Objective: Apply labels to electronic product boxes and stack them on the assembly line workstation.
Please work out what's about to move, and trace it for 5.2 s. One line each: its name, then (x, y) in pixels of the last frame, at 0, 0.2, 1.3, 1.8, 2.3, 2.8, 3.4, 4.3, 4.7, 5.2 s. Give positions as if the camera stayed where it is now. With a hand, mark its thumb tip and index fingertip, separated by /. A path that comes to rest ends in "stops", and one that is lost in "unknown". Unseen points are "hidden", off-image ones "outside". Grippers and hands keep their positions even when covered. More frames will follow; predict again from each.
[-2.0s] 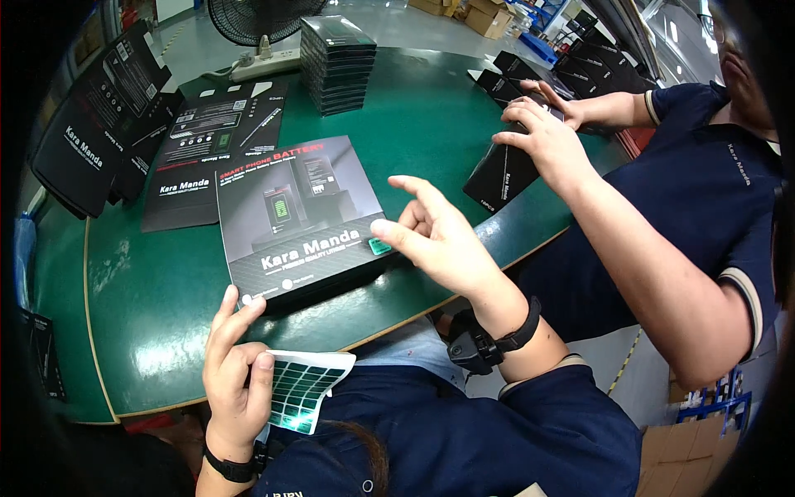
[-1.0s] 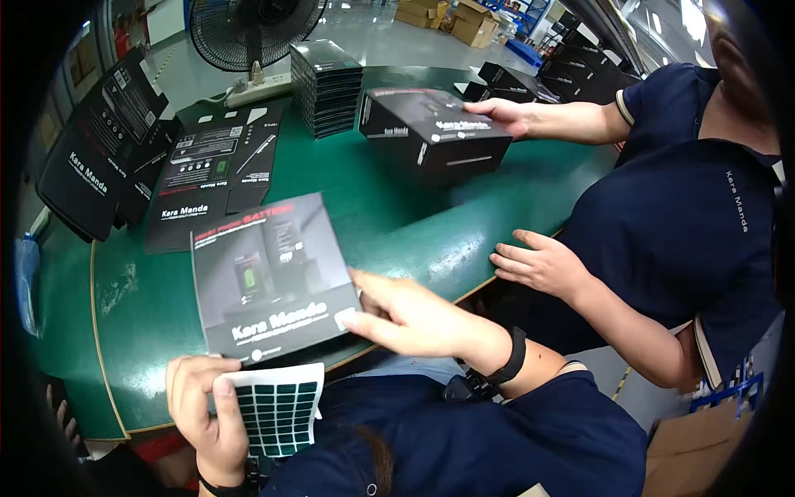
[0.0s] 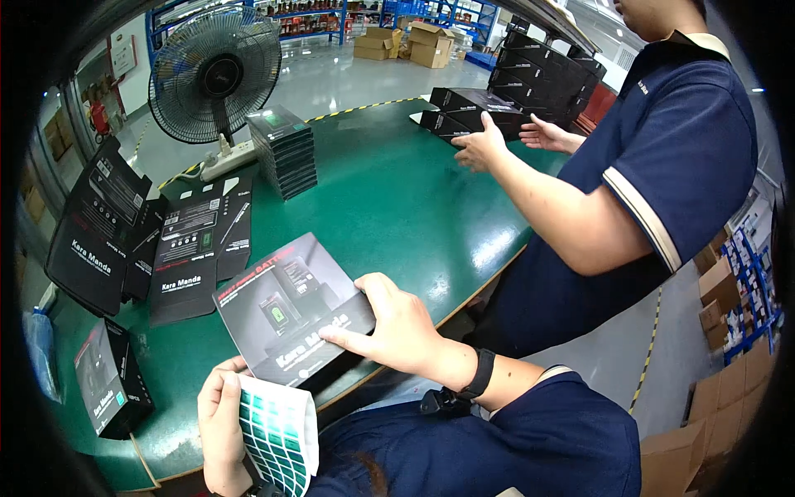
sheet of green labels: (276, 435) (269, 421) (314, 423) (310, 400) (297, 414) (307, 415) stops
black battery box: (296, 311) (295, 310) (284, 297) (284, 297) (284, 297) (295, 315) stops
left hand: (233, 370)/(250, 373) (206, 365)/(219, 373) (273, 390)/(262, 389) (253, 361)/(246, 369) (236, 374)/(233, 382) (306, 403)/(294, 401) (308, 405)/(294, 401) (302, 405)/(292, 405) stops
right hand: (333, 336)/(359, 285) (333, 361)/(337, 268) (320, 372)/(310, 356) (318, 349)/(308, 331) (320, 333)/(310, 320) (352, 315)/(356, 309) (371, 334)/(374, 330) (376, 341)/(375, 336) (383, 329)/(363, 270) (363, 321)/(378, 301)

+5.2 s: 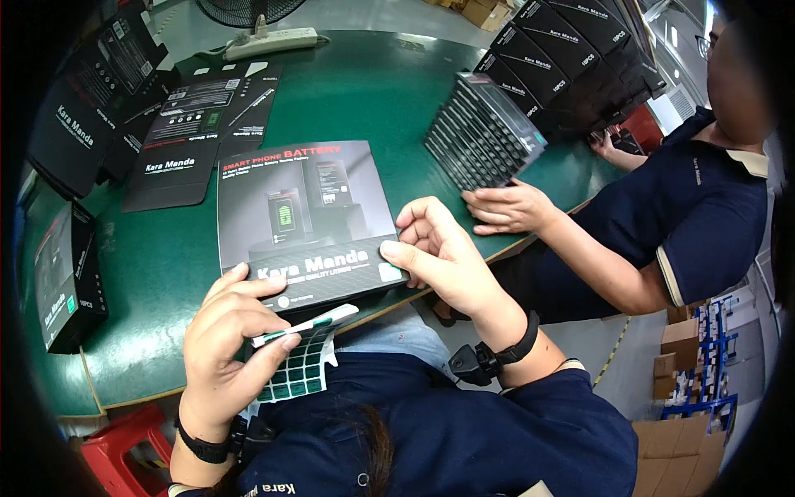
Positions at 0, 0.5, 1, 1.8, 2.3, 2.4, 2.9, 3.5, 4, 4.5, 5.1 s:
sheet of green labels: (299, 360) (225, 382) (90, 264) (426, 85) (343, 111) (357, 84) outside (194, 284) (270, 315) (197, 291) (177, 383)
black battery box: (308, 227) (176, 261) (96, 316) (96, 316) (96, 316) (96, 316) (96, 316) (96, 316) (96, 316) (80, 308) hidden
black battery box: (593, 17) (593, 17) (593, 17) (552, 15) outside outside outside (466, 29) (345, 193) (319, 201) (276, 185)
black battery box: (559, 35) (559, 35) (559, 35) (528, 49) (482, 58) (489, 60) (521, 58) (452, 168) (363, 311) (334, 318) (338, 308)
black battery box: (532, 62) (532, 62) (532, 62) (499, 74) (452, 102) (457, 106) (502, 61) stops
black battery box: (507, 82) (507, 82) (507, 82) (488, 99) (450, 132) (464, 138) (465, 112) stops
black battery box: (486, 111) (486, 111) (486, 111) (475, 120) (433, 162) (440, 169) (437, 155) stops
left hand: (290, 336)/(280, 334) (168, 354)/(158, 345) unknown
right hand: (386, 248)/(402, 230) (248, 310)/(245, 239) (497, 132)/(514, 130) (536, 123)/(524, 139) (510, 152)/(494, 160) (499, 154)/(481, 167) (614, 21)/(554, 13) (643, 104)/(585, 38) (472, 180)/(408, 177) (445, 171)/(386, 170) (543, 220)/(495, 73)

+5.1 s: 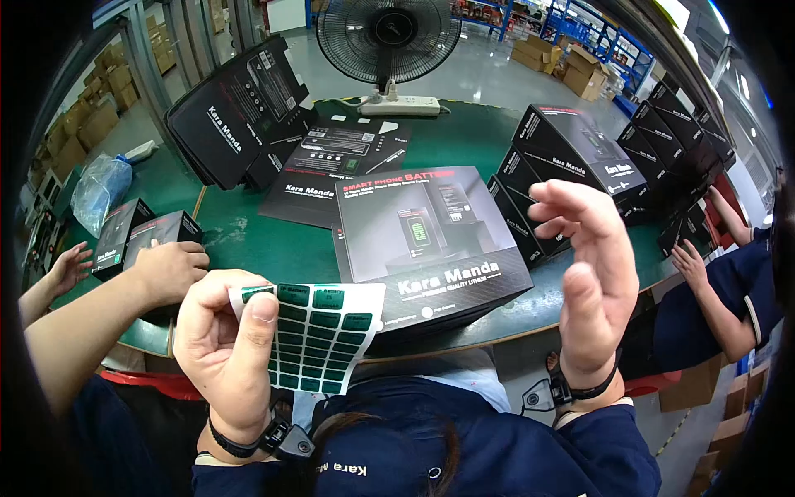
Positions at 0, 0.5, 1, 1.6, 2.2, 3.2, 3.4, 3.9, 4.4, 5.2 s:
sheet of green labels: (317, 335) (351, 406) (382, 386) (401, 384) (412, 382) (412, 377) (409, 380) (261, 369) (258, 329) (360, 370)
black battery box: (429, 246) (429, 246) (429, 246) (429, 246) (450, 245) (450, 241) (433, 242) (250, 249) (186, 252) (215, 260)
black battery box: (429, 333) (429, 333) (429, 333) (429, 333) (429, 333) (429, 333) (429, 333) (429, 333) (429, 333) (417, 272)
left hand: (270, 296)/(252, 283) (286, 327)/(305, 302) (338, 328)/(344, 318) (347, 313)/(355, 308) (386, 347)/(383, 347) (385, 350)/(380, 349) (385, 352)/(388, 353) (220, 319)/(223, 318) (225, 284)/(236, 283) (340, 326)/(341, 329)
right hand: (567, 272)/(557, 187) (370, 325)/(356, 306) (436, 331)/(415, 247) (476, 323)/(488, 275) (527, 265)/(502, 222) (519, 271)/(510, 209) (504, 266)/(512, 207) (302, 352)/(256, 275) (408, 264)/(400, 240) (483, 297)/(481, 294)

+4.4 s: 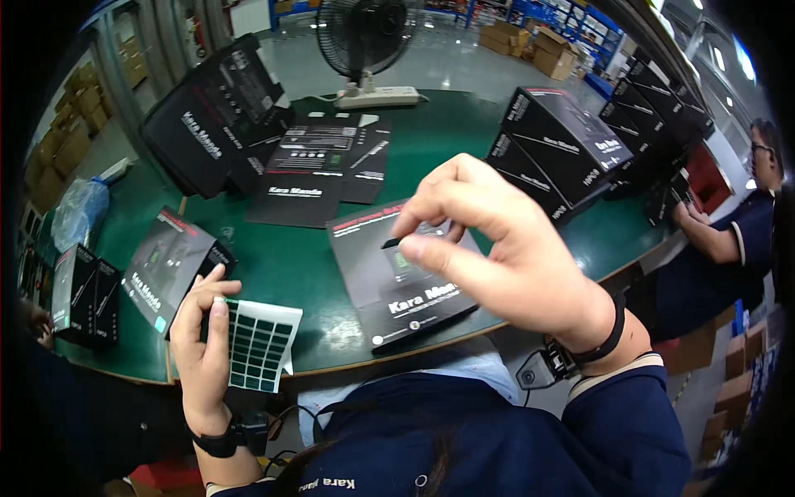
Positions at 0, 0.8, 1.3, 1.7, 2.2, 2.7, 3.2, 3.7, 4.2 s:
sheet of green labels: (261, 345) (378, 374) (377, 375) (345, 371) (153, 331) (372, 326) (491, 186) (332, 300) (214, 406)
black battery box: (174, 271) (205, 281) stops
black battery box: (397, 280) (426, 263) (419, 265) (355, 257) (146, 233) (147, 253) stops
black battery box: (565, 139) (565, 139) (565, 139) (565, 139) (565, 139) (565, 139) (571, 139) (439, 196) (265, 258)
black battery box: (534, 178) (534, 178) (534, 178) (534, 178) (534, 178) (534, 178) (558, 194) (442, 286) (460, 218)
left hand: (220, 300)/(231, 298) (351, 330)/(351, 333) (346, 332)/(347, 338) (283, 319)/(295, 328) (93, 319)/(101, 301) (321, 255)/(335, 267) (485, 135)/(497, 146) (323, 202)/(348, 206) (163, 307)/(180, 317)
right hand: (425, 256)/(413, 232) (490, 283)/(486, 280) (492, 282)/(493, 222) (421, 304)/(423, 252) (226, 309)/(227, 258) (582, 166)/(608, 116) (616, 145)/(595, 144) (489, 228)/(480, 220) (324, 338)/(351, 250)

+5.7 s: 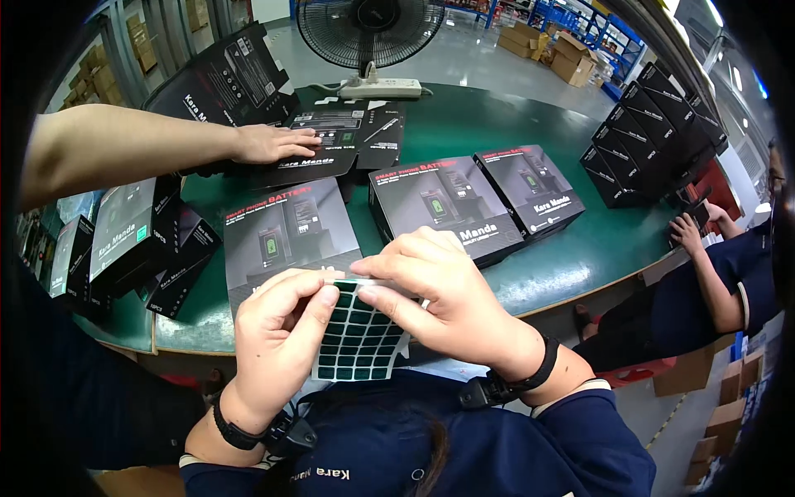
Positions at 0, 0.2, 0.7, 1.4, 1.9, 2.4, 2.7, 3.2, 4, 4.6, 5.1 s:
sheet of green labels: (360, 333) (356, 336) (360, 354) (368, 343) (337, 328) (367, 334) (369, 339) (357, 319) (335, 361) (313, 365) (315, 360)
left hand: (333, 294)/(339, 280) (332, 300)/(337, 288) (331, 296)/(343, 300) (334, 288)/(339, 293) (279, 253)/(292, 266) (320, 269)/(326, 256) (353, 309)/(341, 254) (345, 315)/(336, 290) (304, 299)/(302, 294) (319, 353)/(308, 350) (317, 350)/(306, 347)
right hand: (371, 294)/(364, 269) (367, 299)/(361, 283) (367, 296)/(357, 284) (367, 295)/(356, 275) (401, 297)/(391, 229) (420, 312)/(413, 227) (412, 304)/(408, 227) (388, 301)/(363, 238) (355, 312)/(317, 290) (352, 267)/(336, 226) (359, 274)/(338, 233)

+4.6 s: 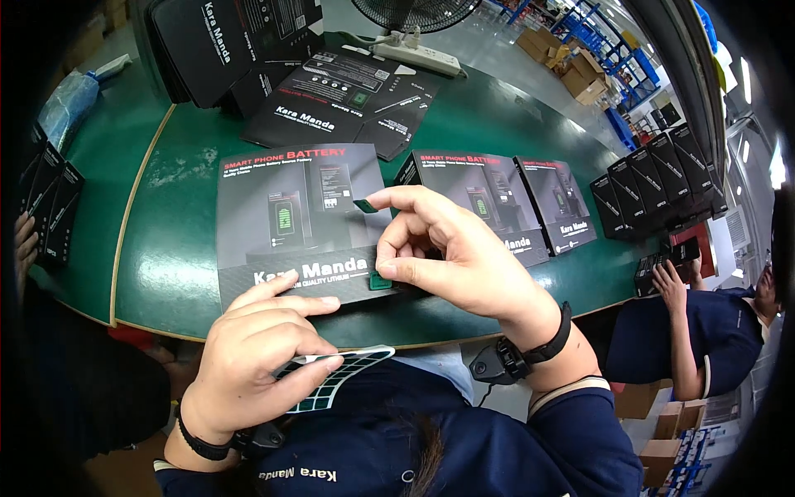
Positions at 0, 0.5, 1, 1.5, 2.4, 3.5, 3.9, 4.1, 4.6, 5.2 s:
sheet of green labels: (329, 378) (333, 373) (313, 377) (109, 273) (365, 381) (374, 379) (373, 376) (373, 377) (327, 386) (132, 239)
black battery box: (302, 226) (305, 227) (291, 229) (124, 185) (128, 332) hidden hidden hidden hidden hidden
black battery box: (478, 193) (478, 193) (478, 193) (478, 193) (390, 233) (384, 235) (382, 234) (384, 235) (319, 247) (102, 165)
left hand: (335, 362)/(325, 361) (333, 359)/(324, 358) (294, 358)/(285, 358) (73, 235)/(76, 240) (359, 351)/(351, 349) (362, 351)/(359, 352) (363, 353)/(360, 351) (363, 354)/(360, 352) (306, 371)/(297, 368) (89, 206)/(96, 201)
right hand: (391, 264)/(374, 208) (395, 273)/(374, 216) (353, 285)/(383, 188) (396, 249)/(390, 191) (491, 284)/(488, 284) (475, 293)/(475, 290) (471, 300)/(479, 291) (467, 296)/(493, 219) (390, 312)/(403, 235) (519, 184)/(537, 143)

